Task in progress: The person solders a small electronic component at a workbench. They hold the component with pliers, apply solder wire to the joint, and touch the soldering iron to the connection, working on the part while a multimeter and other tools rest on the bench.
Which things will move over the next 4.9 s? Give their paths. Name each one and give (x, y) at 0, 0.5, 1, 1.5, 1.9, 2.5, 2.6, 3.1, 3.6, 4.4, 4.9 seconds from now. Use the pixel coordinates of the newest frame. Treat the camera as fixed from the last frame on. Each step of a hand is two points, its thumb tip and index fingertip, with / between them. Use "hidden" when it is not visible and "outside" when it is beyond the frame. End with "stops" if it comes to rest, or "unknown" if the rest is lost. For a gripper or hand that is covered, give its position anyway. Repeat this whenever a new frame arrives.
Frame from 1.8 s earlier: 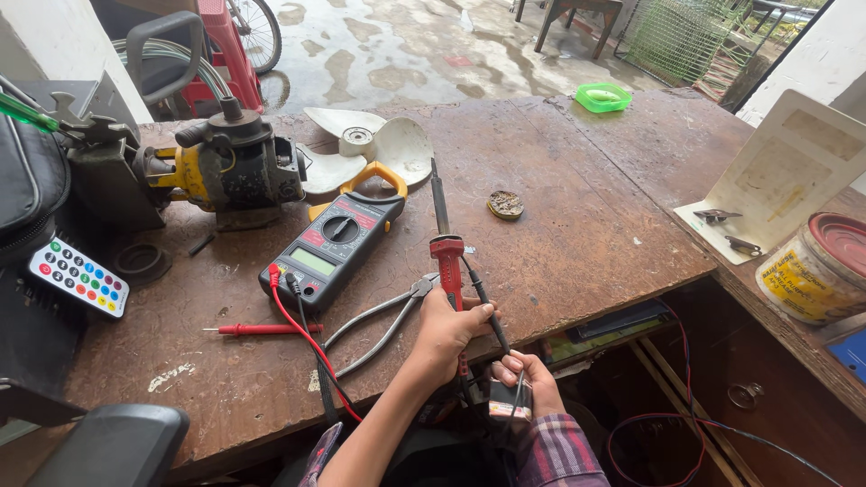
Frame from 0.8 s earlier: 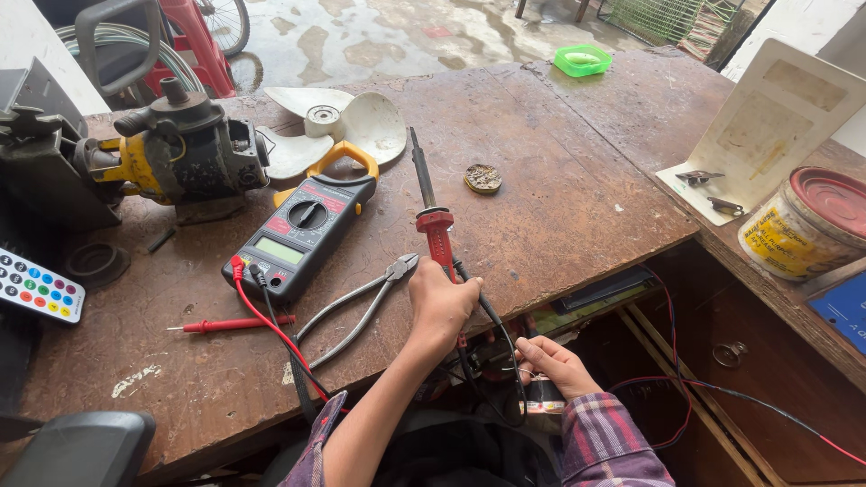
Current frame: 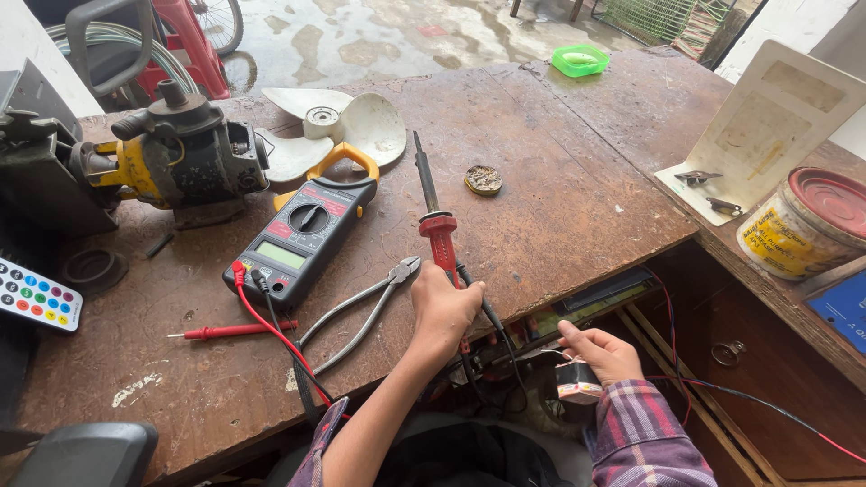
red-handled soldering iron: (440, 233) (438, 254) (434, 236) (420, 215) (415, 220) (415, 223) (417, 222) (431, 223) (426, 222) stops
black test probe: (486, 306) (482, 322) (483, 302) (477, 276) (474, 277) (475, 282) (474, 282) (475, 288) (473, 289) (469, 290) (484, 279)
small transformer with red-and-white label: (576, 381) (540, 274) (519, 252) stops
left hand: (480, 285)/(452, 283) (481, 303)/(448, 298) (478, 285)/(448, 284) (474, 259)/(450, 260) (472, 261)/(445, 249) (474, 264)/(451, 263) (473, 266)/(448, 262) (478, 270)/(446, 266) (473, 270)/(449, 274) (470, 272)/(448, 276) (454, 262)/(430, 270)
right hand: (566, 327)/(566, 343) (548, 238)/(558, 251) (548, 278)/(561, 294) (501, 313)/(509, 301) (510, 313)/(508, 301) (502, 325)/(491, 309) (500, 325)/(488, 308) (500, 329)/(492, 308) (489, 319)/(491, 304) (486, 320)/(480, 312) (506, 305)/(493, 316)

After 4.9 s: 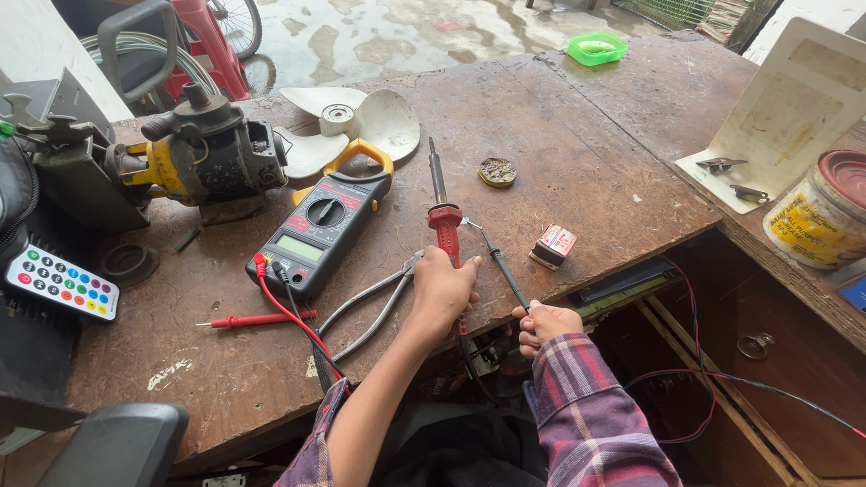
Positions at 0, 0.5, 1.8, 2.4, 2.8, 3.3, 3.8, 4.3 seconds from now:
black test probe: (507, 276) (507, 274) (529, 282) (535, 283) (540, 288) (547, 287) (557, 300) (548, 293)
grey metal pliers: (390, 287) (390, 287) (409, 267) (408, 259) (492, 209) (509, 264) (543, 216) (555, 257)
left hand: (478, 259)/(452, 268) (468, 260)/(442, 264) (401, 305)/(373, 283) (410, 287)/(371, 291) (489, 229)/(454, 223) (513, 240)/(494, 235) (536, 269)/(508, 271) (550, 316)/(520, 319)
right hand: (530, 303)/(517, 314) (527, 300)/(520, 314) (563, 310)/(558, 317) (572, 315)/(571, 317) (577, 323)/(578, 323) (589, 322)/(586, 315) (579, 316)/(579, 317) (588, 326)/(584, 324)

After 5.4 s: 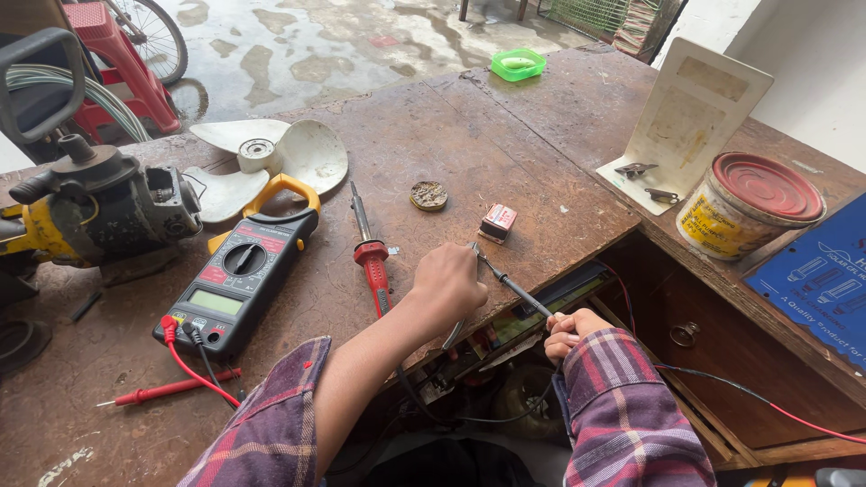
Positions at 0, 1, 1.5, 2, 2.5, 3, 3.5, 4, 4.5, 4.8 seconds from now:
left hand: (473, 288)/(461, 282) (460, 276)/(455, 269) (465, 277)/(454, 270) (459, 272)/(449, 265) (468, 271)/(454, 267) (469, 279)/(456, 270) (461, 272)/(458, 262) stops
right hand: (556, 324)/(558, 321) (560, 329)/(558, 325) (558, 316)/(557, 318) (556, 315)/(557, 318) (561, 316)/(563, 317) (564, 313)/(566, 310) (563, 312)/(553, 323) (542, 310)/(543, 320) (544, 306)/(543, 318) (548, 303)/(543, 317)

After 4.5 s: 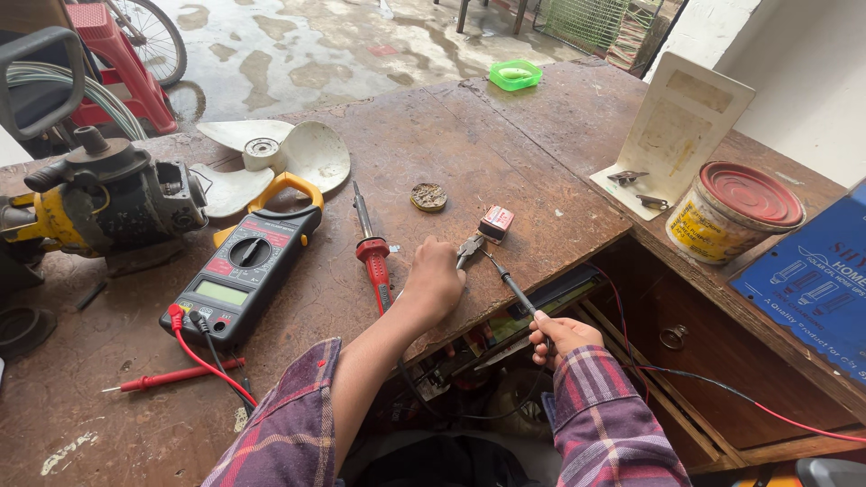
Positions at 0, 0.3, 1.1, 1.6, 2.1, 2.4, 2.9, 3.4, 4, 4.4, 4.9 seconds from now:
red-handled soldering iron: (374, 256) (374, 256) (374, 256) (374, 256) (373, 257) (370, 261) (365, 279) (367, 272) (365, 256) stops
black test probe: (517, 292) (518, 292) (516, 290) (515, 292) (498, 299) stops
small transformer with red-and-white label: (497, 222) (497, 222) (497, 222) (497, 222) (497, 222) (497, 222) (497, 222) (520, 255) (531, 271) (521, 268) (516, 266)
grey metal pliers: (467, 252) (468, 251) (470, 252) (466, 254) (446, 273) stops
left hand: (457, 272)/(450, 264) (458, 274)/(452, 263) (459, 276)/(453, 265) (458, 268)/(442, 257) (409, 290)/(366, 300) (394, 293)/(368, 307) (384, 312)/(362, 339) (361, 299)/(357, 329) (504, 286)/(523, 259) (493, 267)/(503, 262) (486, 258)/(491, 256)
right hand: (537, 313)/(536, 325) (541, 310)/(536, 324) (545, 305)/(535, 320) (540, 310)/(526, 326) (554, 309)/(538, 318) (553, 268)/(550, 259) (485, 271)/(520, 232) (519, 276)/(533, 243) (532, 294)/(533, 251) (526, 285)/(533, 246) (517, 279)/(527, 245)

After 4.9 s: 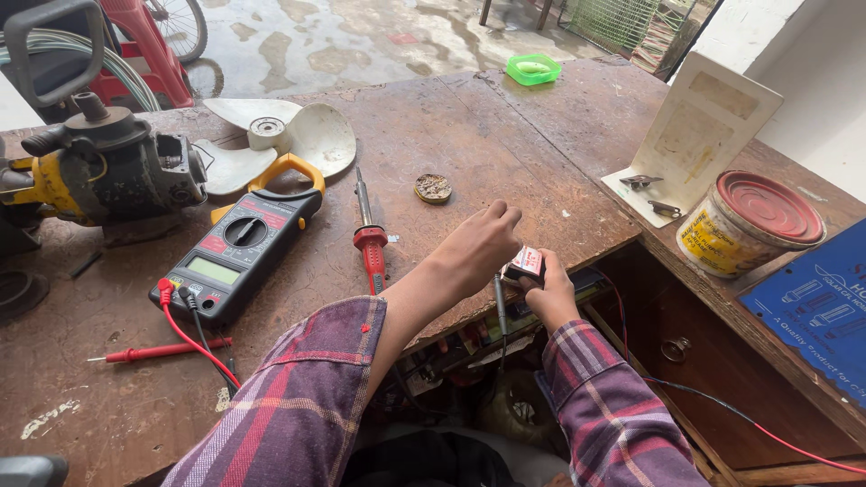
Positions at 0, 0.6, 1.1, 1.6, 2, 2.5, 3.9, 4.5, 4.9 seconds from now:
small transformer with red-and-white label: (525, 268) (528, 264) (526, 267) (530, 266) (530, 265) (529, 265) (532, 263) (534, 252) (579, 292)
left hand: (494, 257)/(499, 255) (486, 243)/(497, 236) (501, 260)/(510, 250) (496, 237)/(505, 225) (495, 249)/(506, 240) (486, 226)/(501, 214) (496, 232)/(510, 200) (397, 276)/(368, 278) (385, 286)/(369, 287)
right hand: (523, 280)/(536, 246) (523, 282)/(533, 253) (526, 285)/(536, 252) (527, 282)/(538, 253) (528, 285)/(537, 252) (526, 281)/(540, 253) (532, 276)/(543, 251) (546, 252)/(549, 251) (607, 290)/(582, 287)

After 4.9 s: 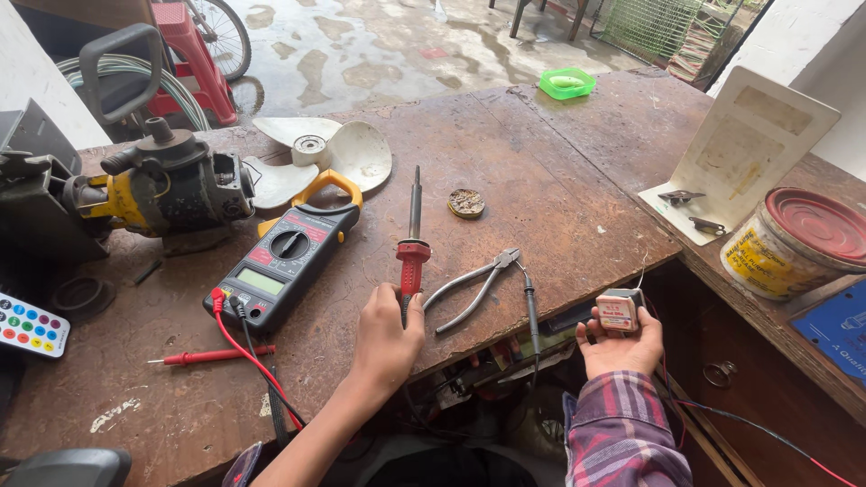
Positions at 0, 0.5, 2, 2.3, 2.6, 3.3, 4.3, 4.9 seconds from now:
red-handled soldering iron: (413, 257) (443, 288) (466, 335) (471, 327) (475, 328) stops
small transformer with red-and-white label: (618, 311) (606, 312) (577, 312) (578, 310) (575, 307) stops
left hand: (417, 297)/(401, 298) (437, 330)/(426, 305) (445, 369)/(440, 354) (456, 359)/(444, 349) (463, 356)/(454, 345) (461, 358)/(451, 347) (465, 358)/(452, 343) (464, 358)/(452, 339)
right hand: (643, 307)/(617, 303) (625, 285)/(620, 285) (567, 287)/(563, 292) (563, 287)/(560, 291) stops

